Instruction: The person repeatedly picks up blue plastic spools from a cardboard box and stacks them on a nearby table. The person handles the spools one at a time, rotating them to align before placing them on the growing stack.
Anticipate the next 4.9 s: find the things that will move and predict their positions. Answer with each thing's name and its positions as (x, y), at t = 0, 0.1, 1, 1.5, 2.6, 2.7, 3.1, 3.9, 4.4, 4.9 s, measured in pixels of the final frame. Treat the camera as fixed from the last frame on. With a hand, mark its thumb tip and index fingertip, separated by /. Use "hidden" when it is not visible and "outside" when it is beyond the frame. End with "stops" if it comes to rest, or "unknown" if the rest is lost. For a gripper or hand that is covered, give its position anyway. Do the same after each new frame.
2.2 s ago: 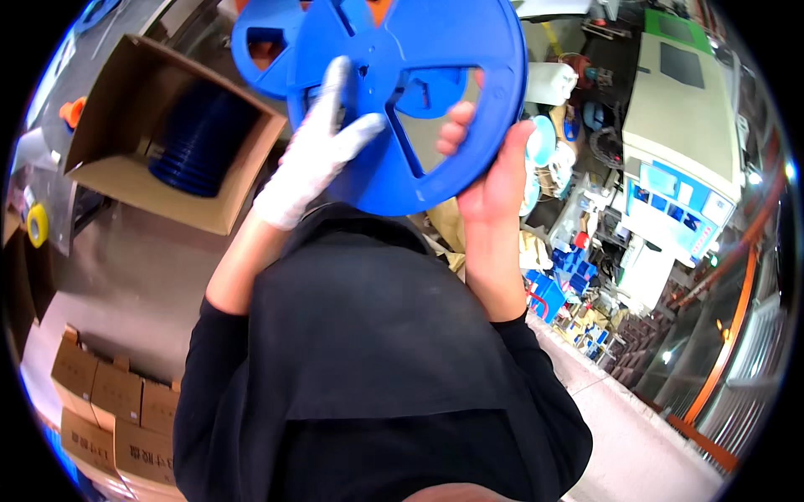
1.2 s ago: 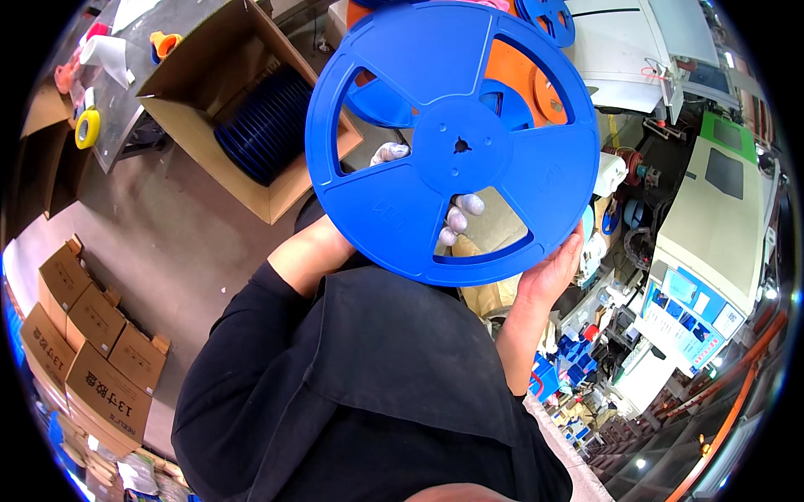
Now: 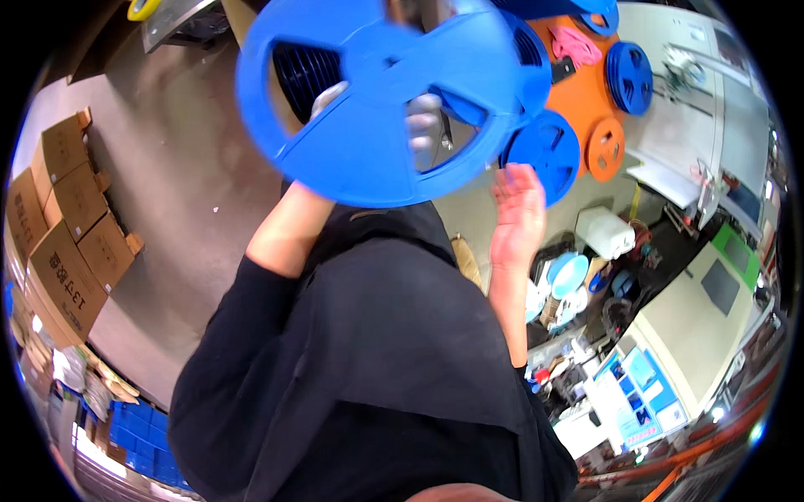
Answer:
blue plastic spool: (388, 63) (312, 91) (305, 60) (383, 45) hidden hidden hidden hidden hidden hidden
stack of blue plastic spools: (523, 75) (523, 75) (523, 75) (523, 75) (523, 75) (523, 75) (502, 47) (595, 65) (526, 116) (541, 101)
blue plastic spool: (518, 65) (518, 65) (518, 65) (518, 65) (518, 65) (518, 65) (500, 74) (493, 79) (503, 113) (528, 86)
left hand: (348, 80)/(420, 82) (283, 116)/(345, 97) (302, 85)/(335, 80) (366, 59)/(363, 62) (329, 146)/(312, 127) (330, 164)/(314, 143) (309, 181)/(296, 159) (331, 133)/(321, 116) (325, 89)/(317, 68) (383, 133)/(426, 115)
right hand: (533, 189)/(524, 167) (467, 162)/(458, 148) (362, 77)/(379, 55) (337, 134)/(340, 118) (371, 110)/(381, 84) (394, 117)/(402, 84) (426, 41)/(454, 49) (567, 100)/(549, 94) (628, 214)/(601, 206) (644, 192)/(618, 187)

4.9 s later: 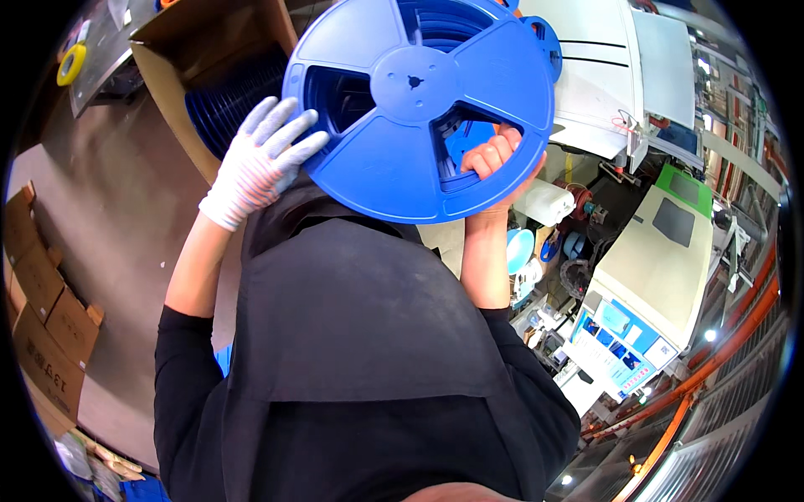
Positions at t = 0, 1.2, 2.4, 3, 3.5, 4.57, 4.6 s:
stack of blue plastic spools: (421, 94) (461, 147) (434, 180) (435, 190) (448, 160) (448, 151) (449, 152)
blue plastic spool: (415, 83) (361, 69) (383, 22) (359, 23) (338, 55) (254, 43) (259, 40)
left hand: (287, 159)/(320, 133) (233, 157)/(273, 140) (256, 114)/(296, 89) (243, 125)/(277, 99) (239, 137)/(269, 117) (254, 71)/(249, 66) (257, 69)/(252, 64)
right hand: (550, 152)/(521, 154) (519, 148)/(504, 147) (499, 157)/(485, 156) (495, 152)/(481, 152) (493, 148)/(479, 149) (497, 153)/(486, 150) (497, 154)/(486, 151)

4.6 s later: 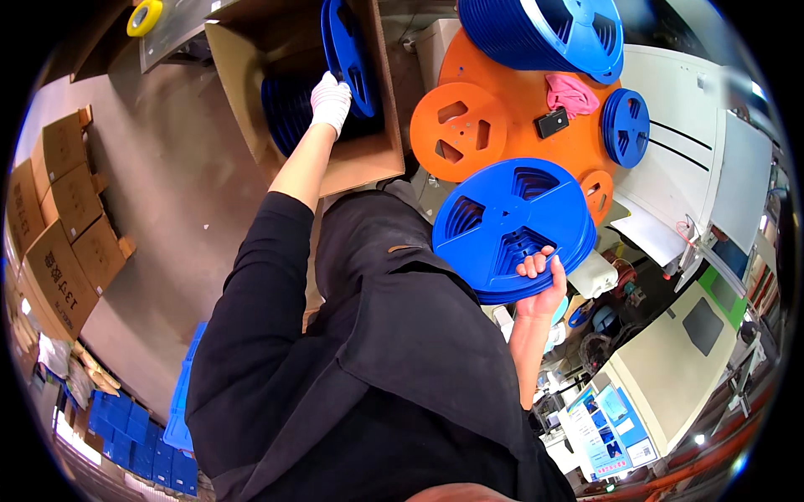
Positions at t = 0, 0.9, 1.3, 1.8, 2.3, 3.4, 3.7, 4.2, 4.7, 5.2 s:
stack of blue plastic spools: (514, 230) (510, 201) (500, 197) (493, 211) (519, 231) (533, 235) (518, 247) (487, 231) (482, 227) (514, 241)
blue plastic spool: (507, 215) (509, 194) (497, 198) (481, 187) (447, 136) (485, 164) (471, 149) (490, 212) (491, 224) (471, 187)
left hand: (342, 82)/(339, 73) (339, 150)/(335, 124) (369, 198)/(400, 194) (358, 199)/(382, 187) (347, 211)/(354, 192) (350, 218)/(369, 196) (341, 208)/(358, 186) (361, 248)/(379, 229) (365, 262)/(381, 248) (393, 328)/(410, 287)
right hand: (557, 257)/(548, 250) (591, 295)/(572, 278) (606, 308)/(581, 287) (599, 286)/(572, 254) (586, 263)/(560, 239) (556, 268)/(543, 250) (566, 271)/(543, 266) (553, 271)/(540, 256) (554, 268)/(539, 251) (574, 271)/(559, 253)

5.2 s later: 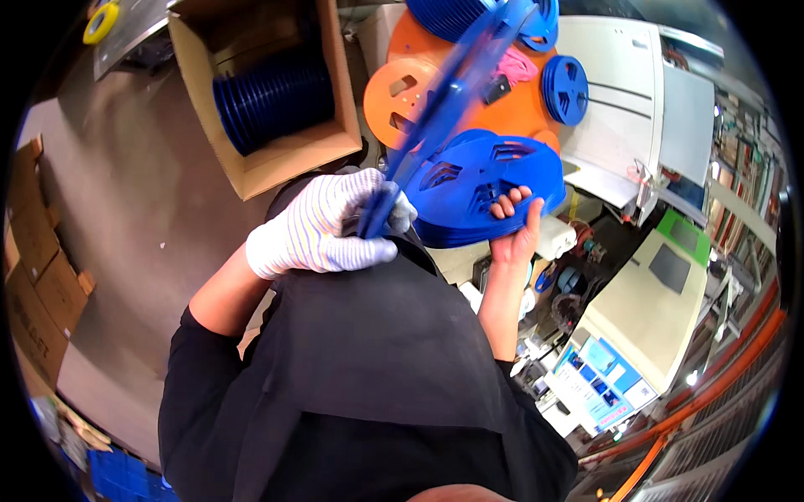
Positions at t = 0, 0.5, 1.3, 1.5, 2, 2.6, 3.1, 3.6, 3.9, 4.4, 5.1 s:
stack of blue plastic spools: (480, 186) (482, 169) (496, 183) (497, 177) (454, 169) (471, 167) (468, 135) (465, 138) (464, 144) (489, 174) (453, 186)
blue plastic spool: (446, 107) (406, 135) (432, 167) (427, 160) (249, 107) (286, 39) hidden hidden hidden hidden hidden
blue plastic spool: hidden hidden hidden hidden (441, 156) (459, 155) (465, 129) (467, 133) (460, 132) (404, 77) (376, 49)
left hand: (392, 259)/(401, 215) (402, 259)/(404, 217) (353, 225)/(374, 212) (355, 236)/(369, 216) (212, 106)/(235, 104) (275, 34)/(280, 36) (295, 137)/(282, 109) (337, 160)/(374, 152) (340, 166)/(371, 154) (317, 151)/(321, 130) (285, 146)/(289, 124)
right hand: (543, 202)/(525, 189) (506, 177)/(490, 152) (496, 197)/(487, 170) (489, 193)/(488, 177) (502, 189)/(492, 181) (501, 205)/(501, 192) (564, 208)/(539, 197) (577, 218)/(550, 204) (577, 212)/(547, 194) (557, 188)/(522, 165) (524, 186)/(498, 177)

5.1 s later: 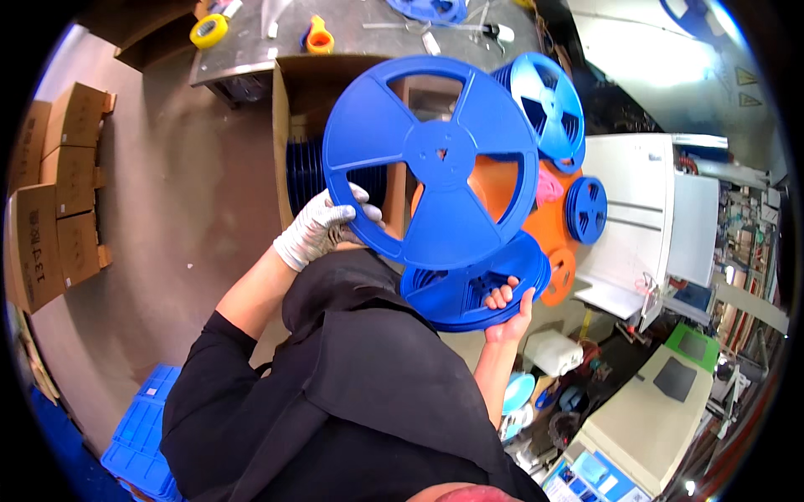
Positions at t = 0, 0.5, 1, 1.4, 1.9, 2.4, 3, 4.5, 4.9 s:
stack of blue plastic spools: (475, 282) (479, 232) (481, 205) (510, 205) (519, 211) (496, 188) (504, 189) (481, 178) (482, 175)
blue plastic spool: (440, 154) (398, 161) (414, 173) (456, 194) (453, 205) (426, 183) (430, 183) (433, 143) (424, 141)
left hand: (356, 209)/(362, 194) (308, 220)/(322, 201) (316, 222)/(332, 204) (366, 224)/(377, 214) (364, 200)/(362, 185) (358, 119)/(353, 126) (347, 161)/(350, 155) (335, 160)/(352, 143) (325, 164)/(340, 141)
right hand: (535, 289)/(514, 279) (510, 224)/(495, 226) (506, 216)/(489, 201) (528, 231)/(512, 205) (538, 233)/(526, 203) (524, 217)/(500, 189) (524, 218)/(505, 187) (526, 200)/(507, 176) (520, 198)/(503, 172)

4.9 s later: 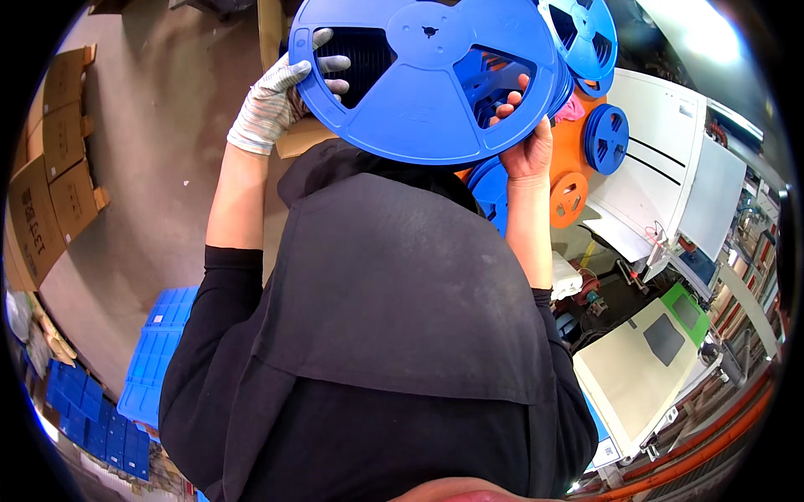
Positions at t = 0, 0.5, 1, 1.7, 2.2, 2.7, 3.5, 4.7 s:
stack of blue plastic spools: (496, 78) (488, 85) (503, 140) (497, 140) (497, 145) (498, 138) (495, 140) (510, 103)
blue plastic spool: (428, 34) (412, 38) (384, 44) (384, 6) (389, 13) (379, 24) (330, 22) hidden
left hand: (306, 61)/(328, 37) (292, 77)/(311, 43) (275, 71)/(296, 44) (398, 115)/(439, 89) (383, 117)/(425, 110) (393, 123)/(434, 111) (314, 12)/(313, 6) (299, 116)/(299, 119)
right hand: (539, 109)/(521, 77) (526, 117)/(510, 87) (547, 144)/(535, 131) (534, 154)/(521, 141) (532, 149)/(517, 137) (531, 142)/(515, 130) (526, 165)/(514, 155) (586, 154)/(554, 132)

